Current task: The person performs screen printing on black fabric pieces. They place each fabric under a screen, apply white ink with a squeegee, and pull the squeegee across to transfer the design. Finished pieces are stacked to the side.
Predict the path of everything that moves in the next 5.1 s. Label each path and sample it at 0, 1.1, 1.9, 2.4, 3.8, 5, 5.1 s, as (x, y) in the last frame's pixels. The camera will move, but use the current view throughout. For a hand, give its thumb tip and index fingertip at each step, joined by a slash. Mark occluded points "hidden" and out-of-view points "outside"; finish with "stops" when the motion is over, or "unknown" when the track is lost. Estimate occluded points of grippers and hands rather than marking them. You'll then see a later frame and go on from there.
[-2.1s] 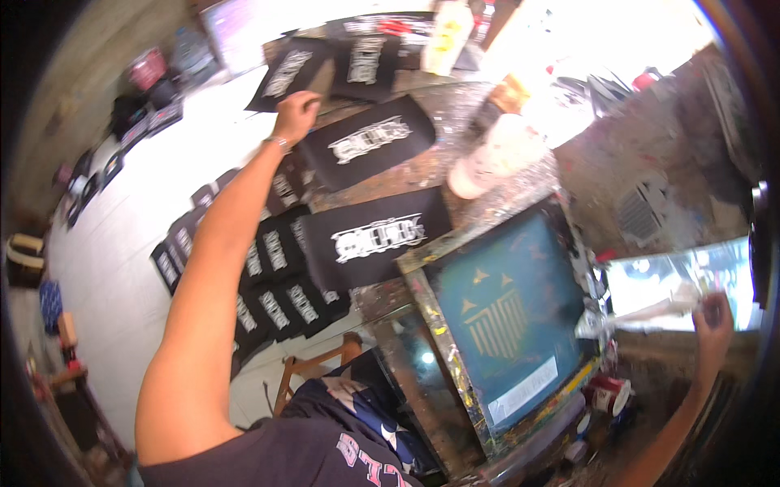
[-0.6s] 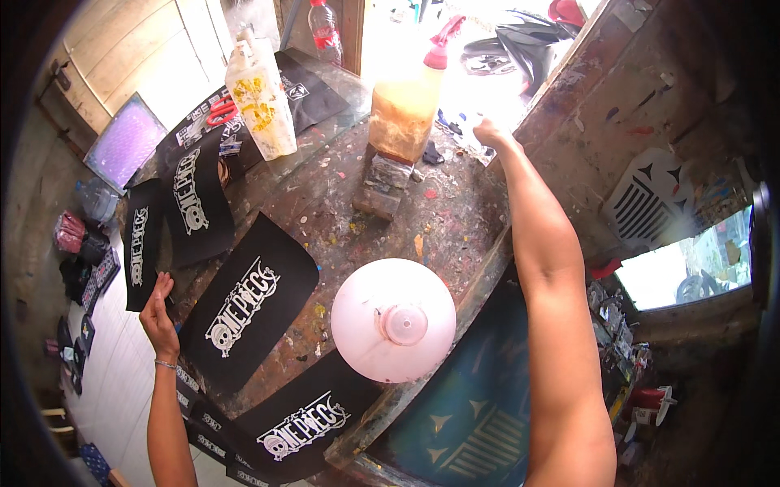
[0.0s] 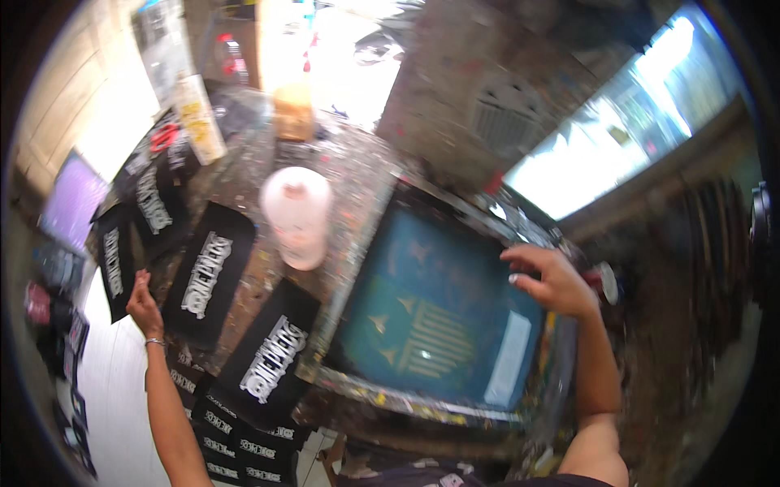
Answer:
pinkish-white plastic bottle: (297, 217) (297, 217) (297, 217) (297, 217) (297, 217) (352, 227) (421, 280)
small dark blue rag: hidden hidden (578, 397) (626, 405) (477, 435) (498, 369) (500, 353)
left hand: (137, 282)/(141, 273) (414, 408)/(426, 387) (412, 409)/(421, 391) (414, 409)/(424, 390) (471, 434)/(472, 428) (365, 260)/(334, 203) (404, 302)/(409, 245)
right hand: (511, 282)/(502, 260) (527, 450)/(528, 444) (577, 406)/(577, 405) (640, 407)/(640, 404) (476, 442)/(484, 431) (504, 369)/(504, 355) (504, 359)/(505, 342)

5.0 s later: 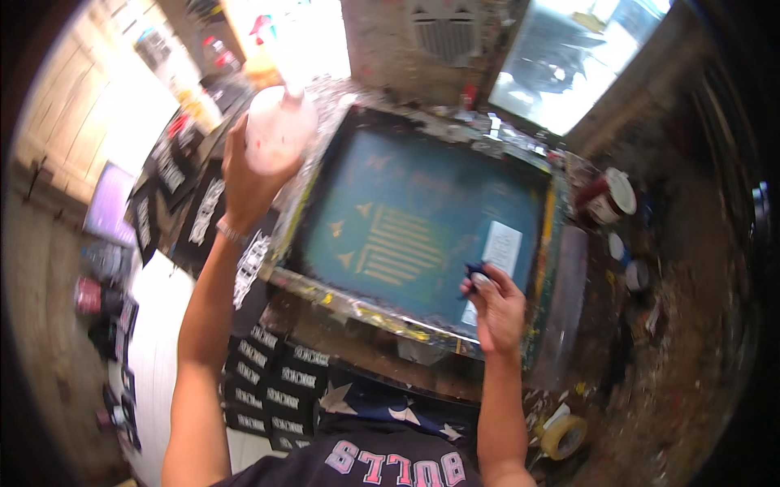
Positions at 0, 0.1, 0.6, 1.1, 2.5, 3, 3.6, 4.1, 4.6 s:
pinkish-white plastic bottle: (279, 129) (330, 156) (404, 254) (419, 246) (283, 108) (265, 123) (272, 129) stops
small dark blue rag: (473, 279) (468, 257) (482, 273) (483, 277) (525, 259) (501, 264) (478, 304) (485, 301) (507, 241)
left hand: (302, 158)/(262, 114) (331, 186)/(304, 123) (403, 275)/(441, 223) (411, 264)/(465, 232) (309, 111)/(273, 86) (281, 120)/(242, 113) (401, 347)/(412, 322) stops
right hand: (479, 279)/(480, 263) (473, 263)/(476, 244) (486, 276)/(486, 260) (486, 281)/(486, 264) (532, 265)/(528, 250) (507, 270)/(499, 260) (490, 314)/(480, 305) (497, 305)/(489, 296) (512, 259)/(502, 251)

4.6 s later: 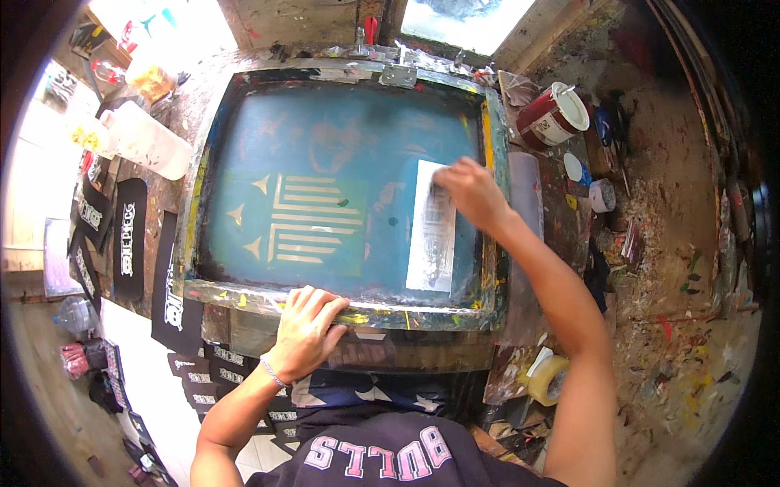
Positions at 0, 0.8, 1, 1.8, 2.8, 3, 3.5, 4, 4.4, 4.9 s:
small dark blue rag: (436, 181) (414, 182) (416, 167) (402, 279) (437, 267) (445, 193) (438, 200) (446, 182) (426, 172) (417, 230)
right hand: (446, 200)/(433, 194) (427, 186)/(414, 183) (428, 174)/(415, 172) (422, 280)/(410, 284) (453, 261)/(442, 264) (457, 204)/(450, 202) (454, 203)/(446, 202) (453, 181)/(444, 178) (432, 171)/(423, 170) (435, 233)/(421, 233)

